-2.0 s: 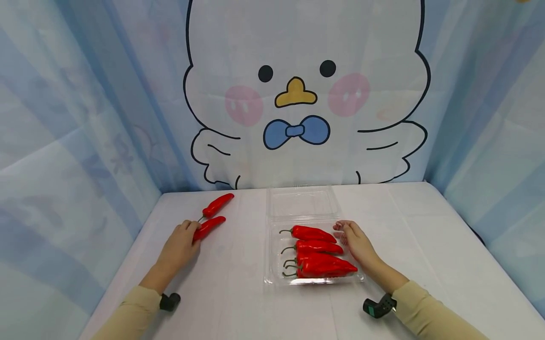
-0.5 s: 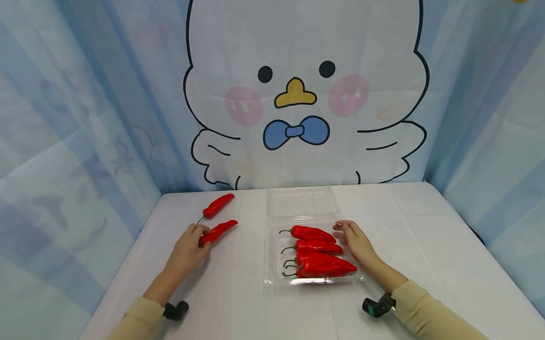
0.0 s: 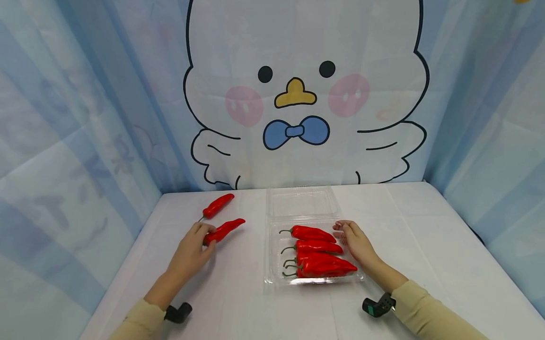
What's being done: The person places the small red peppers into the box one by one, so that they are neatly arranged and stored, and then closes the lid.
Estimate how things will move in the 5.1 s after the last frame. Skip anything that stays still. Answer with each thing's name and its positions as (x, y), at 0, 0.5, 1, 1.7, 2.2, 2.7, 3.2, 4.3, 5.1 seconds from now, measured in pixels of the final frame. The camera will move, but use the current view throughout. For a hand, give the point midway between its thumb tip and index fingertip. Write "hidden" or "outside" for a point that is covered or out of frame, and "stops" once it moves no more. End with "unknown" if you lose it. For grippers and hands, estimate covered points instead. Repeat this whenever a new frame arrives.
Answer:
small red pepper: (224, 230) (232, 232) (244, 235) (263, 244) (278, 248) (297, 253) (309, 254) (324, 251) (323, 251)
left hand: (219, 237) (226, 240) (236, 242) (254, 251) (269, 254) (287, 256) (299, 254) (312, 248) (303, 244)

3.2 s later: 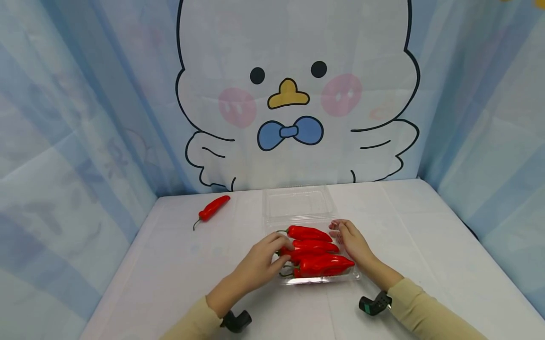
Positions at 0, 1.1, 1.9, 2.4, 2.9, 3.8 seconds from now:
small red pepper: (306, 254) (320, 251) stops
left hand: (294, 254) (307, 248) (298, 244) (281, 233) (257, 223) (231, 215)

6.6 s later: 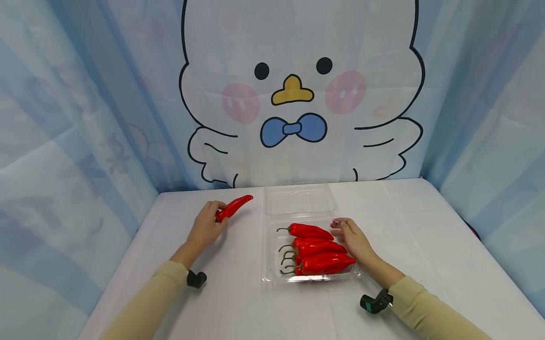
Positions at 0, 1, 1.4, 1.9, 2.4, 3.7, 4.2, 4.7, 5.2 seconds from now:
small red pepper: (233, 207) (257, 221) (268, 225) (286, 230) (304, 231) (318, 231) (319, 225) stops
left hand: (229, 212) (249, 226) (259, 230) (275, 233) (292, 233) (301, 226) (267, 210) (268, 219) (269, 215)
right hand: (338, 222) (338, 222) (338, 222) (338, 222) (338, 221) (339, 222) (339, 217) (338, 215) (337, 210)

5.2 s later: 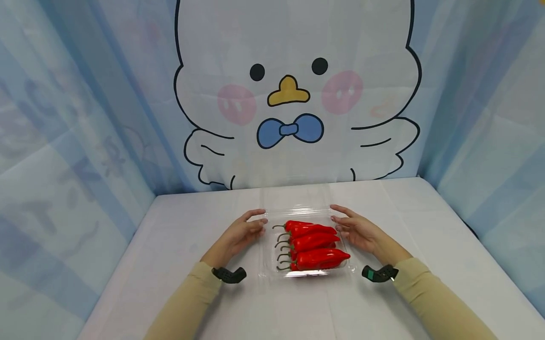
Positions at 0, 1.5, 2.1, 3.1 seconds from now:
clear plastic box with hinged lid: (306, 243) (306, 243) (305, 244) (303, 228)
left hand: (266, 216) (263, 224) (265, 273) (267, 256)
right hand: (335, 210) (341, 220) (352, 268) (343, 252)

